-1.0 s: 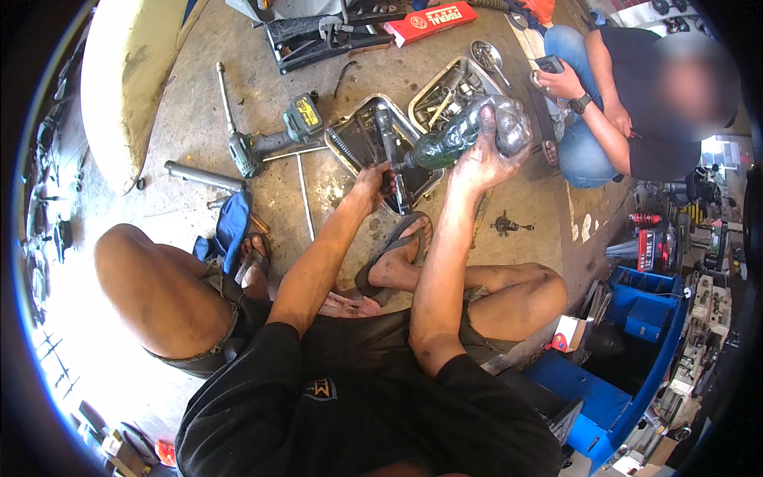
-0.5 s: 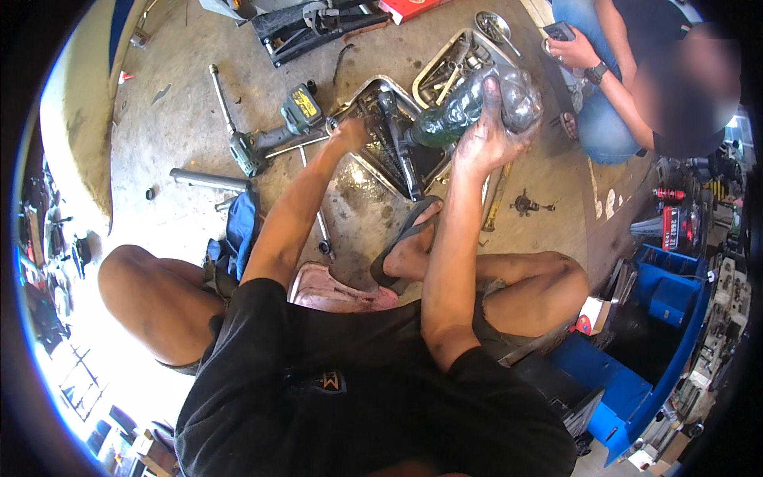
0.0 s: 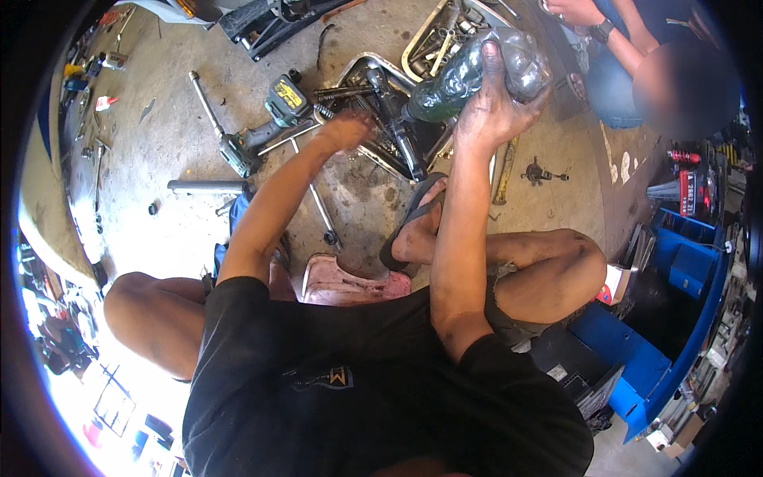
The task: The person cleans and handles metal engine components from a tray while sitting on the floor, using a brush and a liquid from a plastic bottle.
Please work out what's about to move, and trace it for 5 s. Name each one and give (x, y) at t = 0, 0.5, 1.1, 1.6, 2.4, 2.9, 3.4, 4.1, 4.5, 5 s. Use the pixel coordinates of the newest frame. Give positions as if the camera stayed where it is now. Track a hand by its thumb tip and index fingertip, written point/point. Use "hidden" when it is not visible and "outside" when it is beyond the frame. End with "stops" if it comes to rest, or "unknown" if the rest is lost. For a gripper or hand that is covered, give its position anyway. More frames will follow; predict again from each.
clear plastic bottle of greenish liquid: (479, 79) (504, 88) (511, 89) (505, 85) (493, 84) (455, 91) (466, 88) (463, 89) (463, 75) (478, 85)
dark grey fork outer leg: (396, 122) (397, 118) (409, 111) stops
long steel fork inner tube: (207, 186) (207, 186) (207, 186) (207, 186) (193, 188) (192, 180) (194, 194) (202, 210) (204, 217) (204, 217)
left hand: (369, 139)/(369, 126) (412, 180)/(410, 162) (412, 175)/(423, 152) (377, 146)/(382, 139) (194, 180)/(192, 185) (203, 166)/(192, 168) (209, 153)/(195, 159) (213, 204)/(198, 203) (244, 167)/(235, 155) (433, 150)/(447, 136)
right hand: (484, 47)/(531, 52) (522, 59)/(562, 71) (525, 60)/(564, 70) (518, 56)/(558, 64) (510, 47)/(549, 61) (489, 38)/(527, 48) (502, 43)/(544, 55) (492, 42)/(537, 57) (488, 37)/(537, 51) (497, 51)/(541, 62)

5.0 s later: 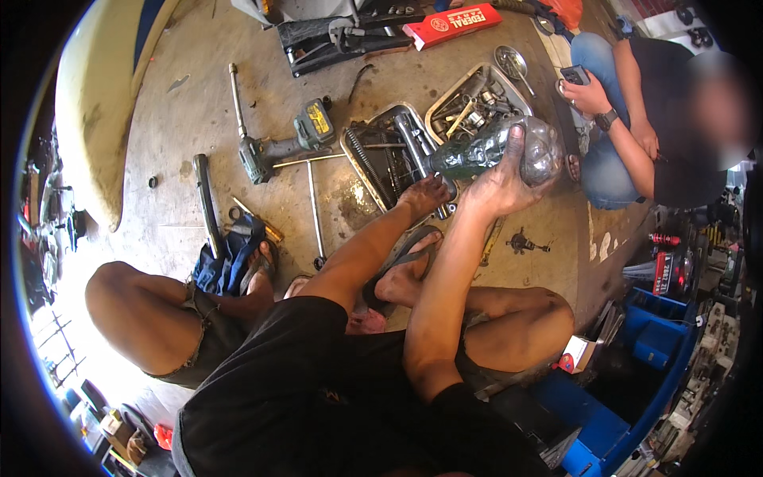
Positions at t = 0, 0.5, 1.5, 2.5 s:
clear plastic bottle of greenish liquid: (496, 151) (523, 156) (513, 157) (507, 153)
dark grey fork outer leg: (421, 159) (419, 205) (319, 133) (291, 133)
left hand: (435, 203)/(451, 193) (407, 207)/(426, 196) (270, 121)/(285, 122) (255, 117)/(275, 109)
right hand: (517, 127)/(548, 142) (546, 137)/(572, 154) (536, 135)/(567, 151) (531, 127)/(561, 144)

